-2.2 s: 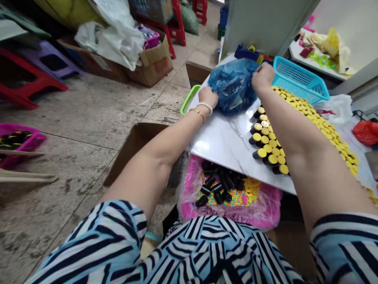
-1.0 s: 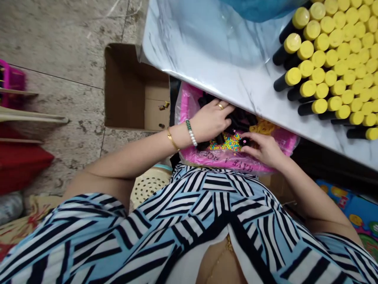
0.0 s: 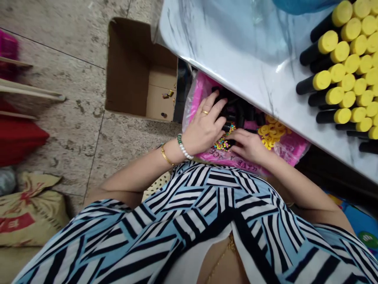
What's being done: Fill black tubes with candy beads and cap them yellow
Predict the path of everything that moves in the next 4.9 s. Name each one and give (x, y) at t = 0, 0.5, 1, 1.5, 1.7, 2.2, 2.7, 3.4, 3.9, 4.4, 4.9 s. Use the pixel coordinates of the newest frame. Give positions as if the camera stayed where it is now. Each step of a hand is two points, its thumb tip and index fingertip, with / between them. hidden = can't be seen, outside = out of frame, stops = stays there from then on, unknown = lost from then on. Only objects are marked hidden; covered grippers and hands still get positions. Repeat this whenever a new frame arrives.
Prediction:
black tube with pink tip: hidden (245, 140) (244, 144) (240, 147) (242, 144) (241, 147) (252, 144) (264, 39) stops
left hand: (230, 130)/(232, 125) (233, 137)/(237, 129) (236, 147)/(241, 136) (239, 156)/(243, 139) (226, 145)/(226, 136) (230, 147)/(232, 135) (239, 140)/(242, 127) (230, 149)/(222, 140) (232, 134)/(231, 127) (228, 135)/(228, 128) (232, 138)/(235, 127)
right hand: (235, 148)/(230, 142) (248, 144)/(244, 135) (249, 149)/(245, 140) (247, 152)/(244, 142) (246, 148)/(243, 144) (244, 152)/(243, 143) (248, 142)/(242, 128) (255, 126)/(260, 113) (254, 150)/(248, 142) (244, 151)/(239, 145) (249, 149)/(244, 142)

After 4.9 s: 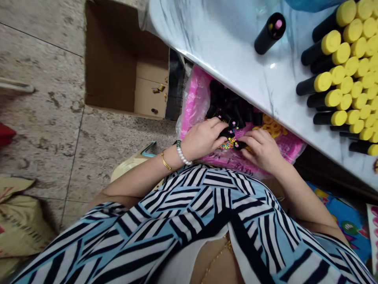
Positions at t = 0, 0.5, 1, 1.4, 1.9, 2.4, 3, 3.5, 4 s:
black tube with pink tip: (240, 145) (246, 143) (276, 56) stops
black tube with pink tip: hidden (226, 135) (226, 134) (234, 139) (233, 144) (232, 148) (240, 144) (276, 98) (270, 72)
left hand: (230, 138)/(234, 127) (230, 140)/(235, 131) (231, 140)/(236, 130) (235, 145)/(238, 136) (232, 129)/(233, 127) (227, 136)/(234, 131) (229, 142)/(236, 136) (231, 144)/(237, 139) (254, 68)/(275, 10)
right hand: (248, 150)/(242, 143) (252, 150)/(256, 133) (274, 77)/(298, 42) (241, 147)/(239, 134) (244, 145)/(242, 143) (239, 152)/(234, 144) (244, 152)/(244, 141) (274, 109)/(291, 90) (267, 80)/(293, 55)

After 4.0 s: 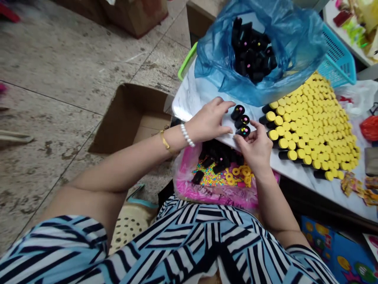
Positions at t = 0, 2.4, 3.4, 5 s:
blue plastic bag of tubes: (260, 49) (266, 39) (262, 41) (262, 41)
black tube with pink tip: (238, 112) (253, 154) (247, 183) hidden
black tube with pink tip: (242, 121) (242, 121) (242, 121) (261, 94)
black tube with pink tip: (243, 131) (247, 124) (247, 124) (257, 99)
left hand: (234, 130)/(240, 107) (244, 45)/(247, 65) (198, 53)/(232, 71) (240, 73)/(237, 90)
right hand: (242, 135)/(254, 123) (257, 159)/(246, 145) (251, 186)/(244, 182) (264, 102)/(259, 95)

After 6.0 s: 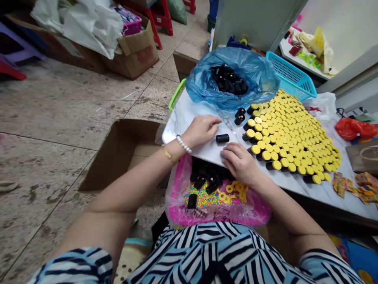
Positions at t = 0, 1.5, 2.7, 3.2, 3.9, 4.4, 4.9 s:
black tube with pink tip: (222, 139) (231, 174) (229, 198) (224, 212) (222, 203) (225, 194) (223, 140)
left hand: (223, 128)/(228, 125) (254, 131)/(248, 134) (200, 198)/(198, 183) (204, 207)/(202, 191) (205, 208)/(200, 192) (213, 210)/(211, 197) (211, 203)/(215, 188)
right hand: (231, 161)/(226, 155) (234, 180)/(230, 167) (236, 198)/(228, 188) (233, 213)/(223, 209) (228, 206)/(223, 200) (232, 198)/(224, 189) (227, 153)/(229, 138)

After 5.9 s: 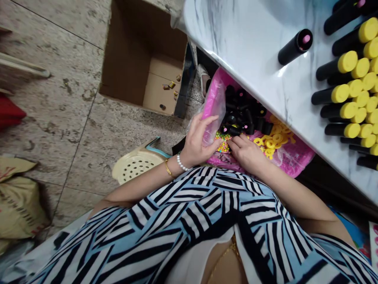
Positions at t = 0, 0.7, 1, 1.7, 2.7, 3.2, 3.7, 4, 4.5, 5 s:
black tube with pink tip: hidden (265, 132) (285, 75) (290, 77) stops
black tube with pink tip: hidden hidden hidden (228, 155) (247, 149) (277, 132) (251, 149) (242, 155) (291, 98) (294, 83)
black tube with pink tip: hidden hidden hidden hidden hidden hidden hidden hidden (236, 134) (290, 63)
left hand: (227, 141)/(223, 120) (233, 142)/(231, 128) (235, 135)/(234, 128) (239, 170)/(239, 148) (234, 145)/(238, 133) (234, 145)/(240, 133) (235, 139)/(239, 134) (234, 141)/(242, 132) (239, 144)/(245, 133) (292, 73)/(291, 61)
right hand: (239, 150)/(234, 145) (268, 139)/(273, 125) (291, 82)/(307, 66) (236, 160)/(236, 146) (251, 155)/(250, 144) (276, 138)/(286, 126) (245, 152)/(237, 149) (250, 157)/(245, 151) (290, 108)/(300, 106) (282, 82)/(313, 65)

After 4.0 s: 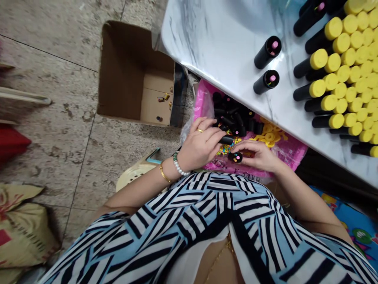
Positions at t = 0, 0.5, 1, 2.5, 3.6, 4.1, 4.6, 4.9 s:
black tube with pink tip: (235, 157) (271, 99) (272, 85) (285, 54) stops
black tube with pink tip: hidden (225, 139) (259, 69) (241, 139) (224, 151) (237, 149) (258, 92) (262, 61)
left hand: (225, 144)/(233, 136) (229, 147)/(234, 136) (261, 79)/(260, 68) (247, 146)/(240, 136) (219, 145)/(220, 137) (211, 137)/(212, 129) (267, 104)/(268, 84) (273, 80)/(267, 66)
right hand: (243, 159)/(238, 153) (271, 108)/(281, 104) (260, 85)/(287, 66) (250, 146)/(245, 134) (234, 153)/(226, 150) (243, 156)/(240, 144) (265, 103)/(273, 84) (255, 132)/(250, 120)

